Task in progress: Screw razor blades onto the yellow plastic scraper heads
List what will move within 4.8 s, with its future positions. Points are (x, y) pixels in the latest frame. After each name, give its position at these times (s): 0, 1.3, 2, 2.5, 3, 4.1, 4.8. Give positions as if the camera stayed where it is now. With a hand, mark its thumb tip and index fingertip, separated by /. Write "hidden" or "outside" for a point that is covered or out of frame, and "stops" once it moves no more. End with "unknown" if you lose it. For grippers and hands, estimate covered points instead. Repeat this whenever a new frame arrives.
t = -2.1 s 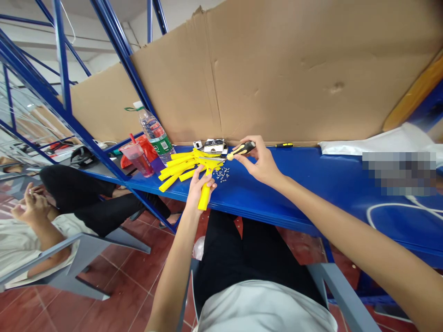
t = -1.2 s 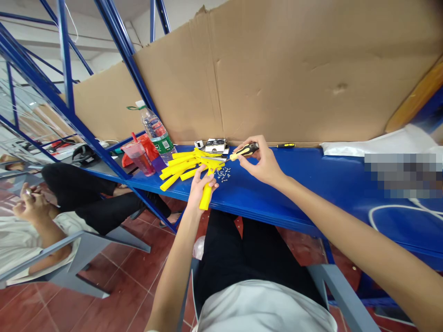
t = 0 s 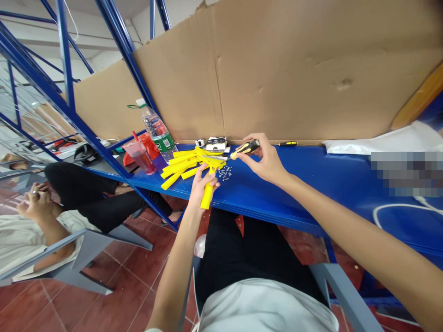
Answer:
yellow plastic scraper: (210, 184) (209, 184) (207, 182) (207, 182) (215, 184) (221, 187) (221, 187)
black and yellow screwdriver: (241, 151) (246, 148) (246, 155) (246, 154) (256, 141) (248, 149) (247, 150)
left hand: (216, 174)/(206, 164) (214, 173)/(205, 161) (210, 172)/(202, 161) (210, 172)/(203, 161) (220, 174)/(213, 166) (226, 176)/(222, 169) (227, 176)/(223, 168)
right hand: (236, 156)/(243, 143) (242, 149)/(253, 136) (240, 154)/(249, 146) (241, 153)/(250, 145) (251, 140)/(262, 130) (242, 149)/(256, 138) (241, 151)/(254, 139)

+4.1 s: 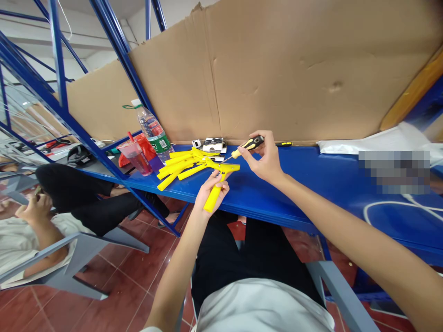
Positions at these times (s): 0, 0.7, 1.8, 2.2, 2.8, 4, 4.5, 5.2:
right hand: (238, 149)/(251, 139) (236, 151)/(249, 140) (238, 151)/(248, 131) (242, 145)/(251, 125) (239, 152)/(249, 134) stops

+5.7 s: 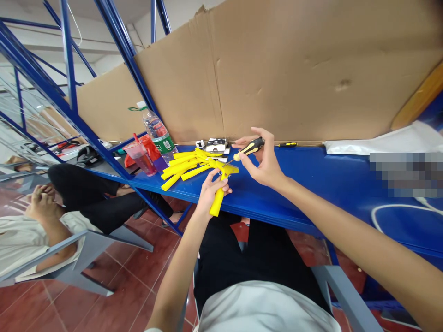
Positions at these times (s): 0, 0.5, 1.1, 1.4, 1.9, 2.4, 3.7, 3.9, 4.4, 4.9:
right hand: (239, 157)/(249, 130) (237, 157)/(247, 140) (238, 158)/(246, 139) (237, 157)/(251, 134) (237, 158)/(246, 137) (238, 158)/(249, 127) stops

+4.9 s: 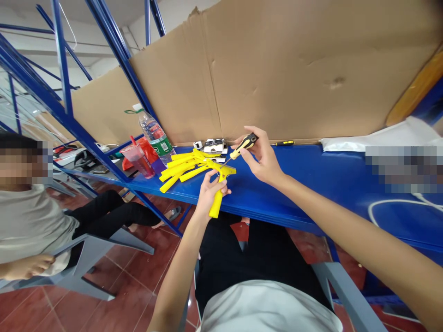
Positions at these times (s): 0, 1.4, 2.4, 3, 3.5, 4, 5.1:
yellow plastic scraper: (219, 191) (219, 189) (200, 182) (224, 184) (237, 188) (222, 178) (203, 174)
black and yellow screwdriver: (241, 148) (250, 144) (254, 157) hidden hidden hidden hidden
left hand: (230, 181)/(218, 171) (229, 180)/(218, 170) (203, 172)/(196, 161) (224, 175)/(226, 167) (238, 179)/(246, 176) (228, 174)/(228, 169) (204, 167)/(213, 168)
right hand: (240, 151)/(243, 127) (241, 144)/(255, 135) (252, 161)/(248, 160) (233, 158)/(225, 159) (231, 159)/(236, 160) (235, 150)/(229, 162) (232, 155)/(235, 160)

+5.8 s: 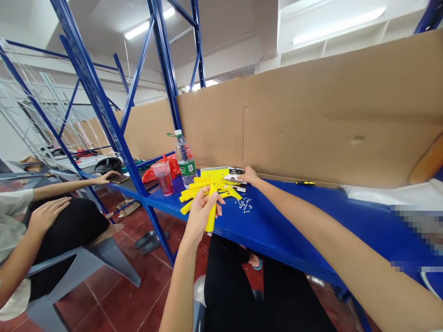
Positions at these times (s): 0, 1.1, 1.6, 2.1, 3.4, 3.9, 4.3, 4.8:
yellow plastic scraper: (213, 196) (213, 188) (219, 190) (227, 192) (246, 201) (256, 212) (262, 218) (265, 213)
printed cardboard sleeve: (237, 174) (264, 168) (249, 194) (247, 197) (251, 212) (253, 207) (254, 208) (252, 197)
left hand: (219, 192)/(215, 193) (213, 188)/(213, 189) (222, 190)/(217, 192) (236, 194)/(229, 196) (240, 193)/(239, 196) (237, 193)/(235, 196) (246, 199)/(241, 201) (239, 193)/(237, 190)
right hand: (237, 173)/(241, 170) (270, 179)/(267, 176) (260, 205)/(253, 205) (258, 209)/(252, 210) (251, 216)/(253, 204) (251, 207)/(258, 187) (252, 208)/(257, 192) (253, 196)/(254, 201)

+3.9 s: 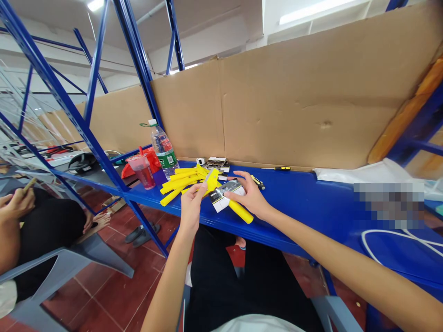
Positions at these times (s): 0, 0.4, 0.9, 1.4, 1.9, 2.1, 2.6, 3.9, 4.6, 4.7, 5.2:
yellow plastic scraper: (228, 198) (234, 204) (236, 199) (242, 202) (243, 201) (243, 199) (236, 177) (233, 185) (227, 187) (227, 188) (238, 189)
printed cardboard sleeve: (227, 195) (227, 195) (225, 185) (226, 183) (230, 181) (232, 180) (229, 176) (223, 184) (227, 192) (228, 191) (224, 189)
left hand: (208, 182)/(210, 185) (217, 188)/(215, 190) (210, 182)/(212, 179) (215, 192)/(210, 175) (227, 198)/(227, 195) (227, 199)/(232, 196) (229, 193)/(223, 182) (209, 181)/(217, 179) (238, 200)/(229, 183) (240, 202)/(230, 183) (216, 186)/(212, 184)
right hand: (224, 195)/(232, 175) (224, 195)/(231, 180) (225, 184)/(228, 189) (227, 192)/(230, 195) (229, 194)/(230, 198) (229, 200)/(228, 195) (235, 182)/(227, 173) (232, 192)/(225, 171) (236, 192)/(228, 171) (236, 192)/(227, 171) (234, 196)/(223, 186)

